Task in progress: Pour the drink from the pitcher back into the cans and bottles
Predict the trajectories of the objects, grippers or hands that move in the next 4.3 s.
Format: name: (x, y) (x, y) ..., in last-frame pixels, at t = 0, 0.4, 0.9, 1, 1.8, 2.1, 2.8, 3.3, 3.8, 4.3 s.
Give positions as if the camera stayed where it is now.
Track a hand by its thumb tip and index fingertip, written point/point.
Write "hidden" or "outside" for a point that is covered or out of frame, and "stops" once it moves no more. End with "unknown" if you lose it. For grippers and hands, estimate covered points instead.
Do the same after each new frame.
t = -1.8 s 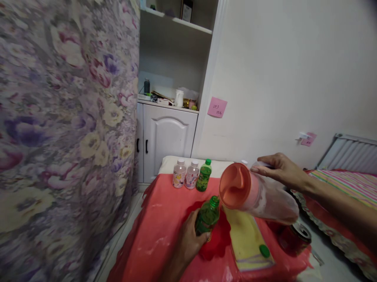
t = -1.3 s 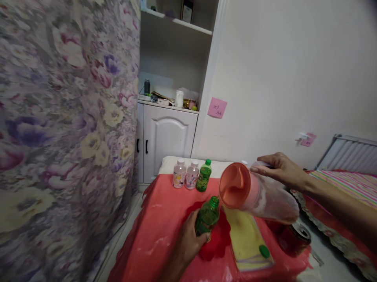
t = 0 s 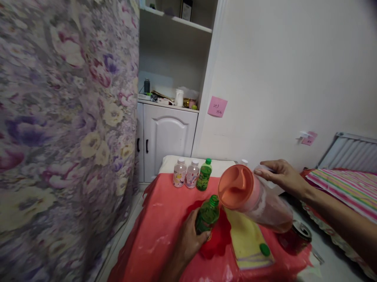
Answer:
green bottle cap: (265, 249) (265, 249) (265, 249) (265, 249) (265, 249) (266, 246) (238, 214) (216, 198) stops
left hand: (207, 234)/(206, 209) (207, 233)/(205, 209) (206, 231)/(203, 209) (206, 231)/(202, 209) (209, 224)/(200, 209) (210, 225)/(200, 210) (209, 232)/(204, 211) (208, 236)/(206, 210) stops
right hand: (255, 171)/(270, 180) (267, 175)/(277, 190) unknown

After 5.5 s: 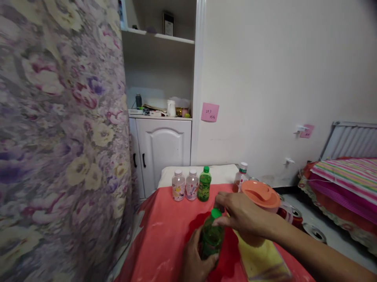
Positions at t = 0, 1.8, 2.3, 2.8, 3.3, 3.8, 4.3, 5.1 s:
green plastic bottle: (211, 237) (227, 180) (228, 182) (230, 180) stops
green bottle cap: (216, 213) (231, 163) stops
green plastic bottle: (204, 185) (204, 185) (204, 185) (204, 185) (204, 189) (209, 202) (223, 248) (219, 245)
green bottle cap: (206, 168) (206, 168) (206, 168) (206, 168) (207, 174) (227, 193) (248, 249) (250, 247)
left hand: (212, 258)/(206, 226) (200, 239)/(198, 226) unknown
right hand: (215, 223)/(217, 214) (228, 167)/(230, 165) (229, 169)/(230, 168) (228, 167)/(224, 161) (208, 179)/(204, 175) (225, 198)/(217, 194) (247, 256)/(244, 232) (245, 251)/(246, 247)

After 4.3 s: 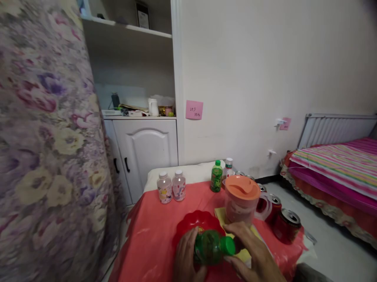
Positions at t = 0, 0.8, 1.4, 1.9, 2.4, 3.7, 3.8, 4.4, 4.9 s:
green plastic bottle: (210, 247) (207, 244) (206, 244) (206, 244) (206, 244) (194, 232) stops
green bottle cap: (229, 247) (231, 245) (225, 238) (224, 239) (225, 239) (261, 243) (261, 243) (262, 246) (262, 246)
left hand: (196, 258)/(197, 232) (200, 251)/(197, 231) (197, 253)/(196, 230) (197, 254)/(196, 230) (197, 254)/(196, 230) (199, 237)/(186, 219) (199, 237)/(187, 220) (199, 240)/(187, 224) (198, 242)/(187, 226)
right hand: (229, 253)/(225, 231) (228, 249)/(228, 244) (226, 247)/(224, 232) (227, 249)/(221, 228) (224, 248)/(221, 232) (262, 247)/(259, 236) (263, 248)/(260, 237) (270, 213)/(268, 206) (264, 199)/(261, 208)

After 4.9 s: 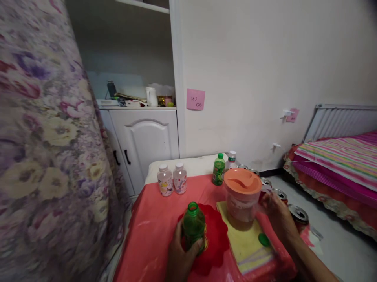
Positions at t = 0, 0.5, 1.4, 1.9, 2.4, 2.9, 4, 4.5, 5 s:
clear pitcher with orange lid: (242, 199) (230, 201) (231, 212) (231, 212) (233, 208) (235, 206) (237, 201) (238, 199) (239, 198)
left hand: (198, 237)/(187, 219) (196, 239)/(188, 218) (195, 244)/(188, 218) (196, 245)/(189, 218) (197, 248)/(191, 217) stops
right hand: (269, 195)/(265, 203) (249, 183)/(255, 195) (244, 171)/(252, 184) (237, 171)/(244, 181) (234, 171)/(242, 179) (234, 170)/(242, 177) (235, 166)/(245, 172) stops

